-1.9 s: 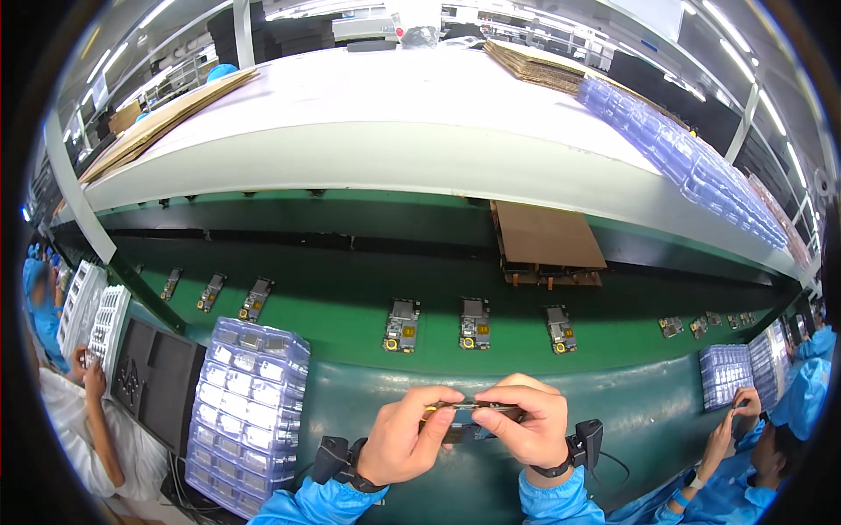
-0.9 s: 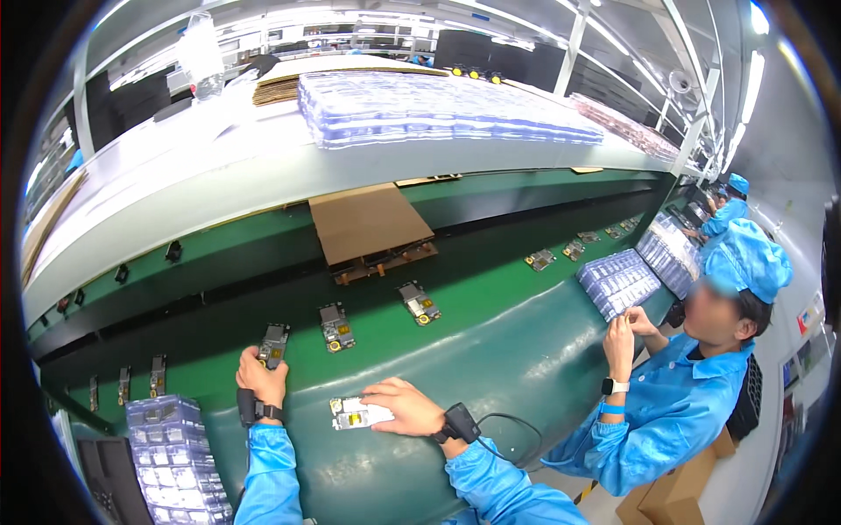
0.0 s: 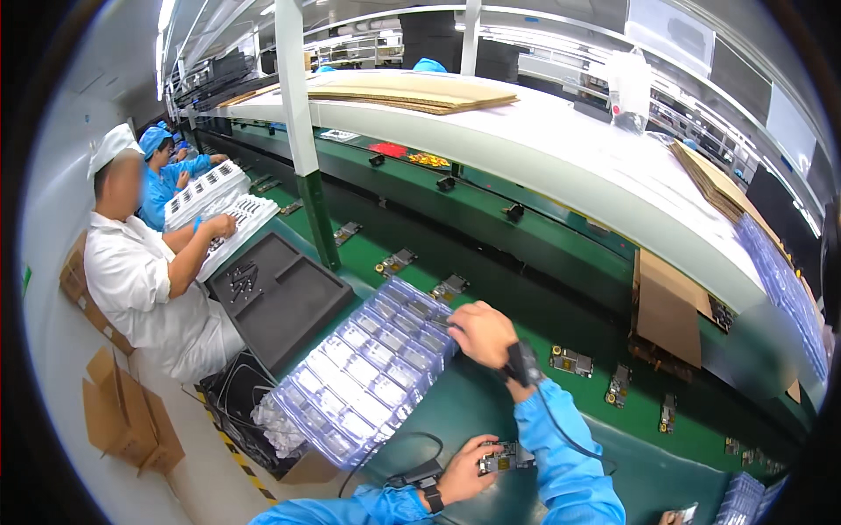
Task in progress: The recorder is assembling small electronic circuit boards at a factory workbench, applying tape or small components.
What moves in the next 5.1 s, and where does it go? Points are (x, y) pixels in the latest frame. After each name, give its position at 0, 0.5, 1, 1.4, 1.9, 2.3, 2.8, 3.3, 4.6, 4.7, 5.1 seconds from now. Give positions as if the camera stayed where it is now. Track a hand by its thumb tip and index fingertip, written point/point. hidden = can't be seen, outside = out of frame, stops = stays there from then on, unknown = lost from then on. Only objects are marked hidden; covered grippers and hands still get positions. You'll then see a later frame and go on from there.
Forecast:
circuit board with yellow ring: (503, 458) (501, 454) (536, 445) (619, 424) (631, 410) (622, 417) (617, 420) (613, 424) stops
small metal shield cover: hidden hidden (508, 462) (608, 441) (599, 431) (594, 437) (587, 440) (584, 443) stops
left hand: (495, 472)/(503, 449) (496, 461)/(496, 444) (509, 460)/(515, 437) (576, 431)/(589, 392) (586, 435)/(602, 408) (576, 442)/(594, 421) (577, 442)/(596, 419) (576, 444)/(593, 421) (575, 442)/(589, 422) (570, 444)/(585, 425) (569, 444)/(583, 426)
right hand: (456, 333)/(456, 321) (463, 336)/(461, 327) (509, 478)/(510, 457) (602, 447)/(622, 429) (596, 444)/(615, 423) (593, 450)/(611, 429) (591, 453)/(603, 435) (583, 459)/(597, 439) (579, 459)/(591, 444) stops

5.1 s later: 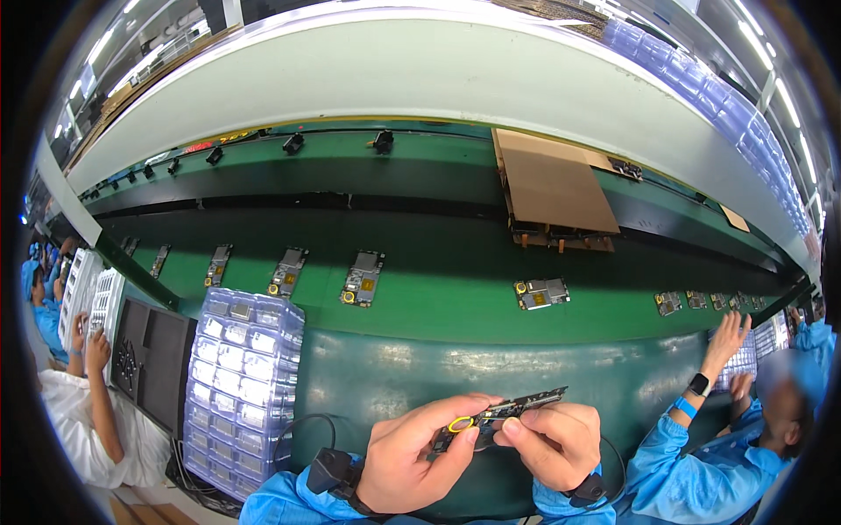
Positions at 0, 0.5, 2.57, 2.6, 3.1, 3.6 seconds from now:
circuit board with yellow ring: (495, 417) (494, 419) (500, 420) (498, 419) (483, 378) (473, 350)
small metal shield cover: (489, 419) (486, 421) (498, 421) (497, 420) (482, 374) hidden
left hand: (470, 429)/(478, 398) (470, 432)/(476, 404) (480, 428)/(469, 412) (479, 428)/(466, 413) (469, 382)/(457, 356) (448, 339)/(442, 320)
right hand: (499, 433)/(504, 422) (498, 434)/(501, 421) (499, 430)/(517, 404) (499, 426)/(518, 398) (496, 382)/(507, 356) (481, 340)/(490, 336)

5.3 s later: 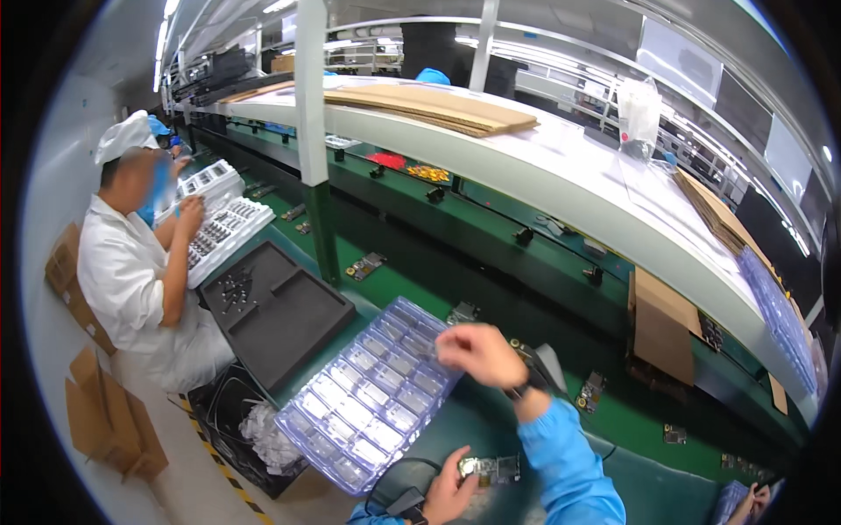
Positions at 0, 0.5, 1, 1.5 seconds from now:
circuit board with yellow ring: (489, 470) (663, 425) (704, 401) (678, 405)
small metal shield cover: hidden (572, 472) (615, 451) (611, 455)
left hand: (478, 476)/(472, 451) (575, 465)/(590, 432) (599, 455)/(611, 435) (597, 458)/(607, 438)
right hand: (445, 354)/(444, 349) (574, 485)/(582, 465) (613, 465)/(627, 452) (604, 470)/(620, 458)

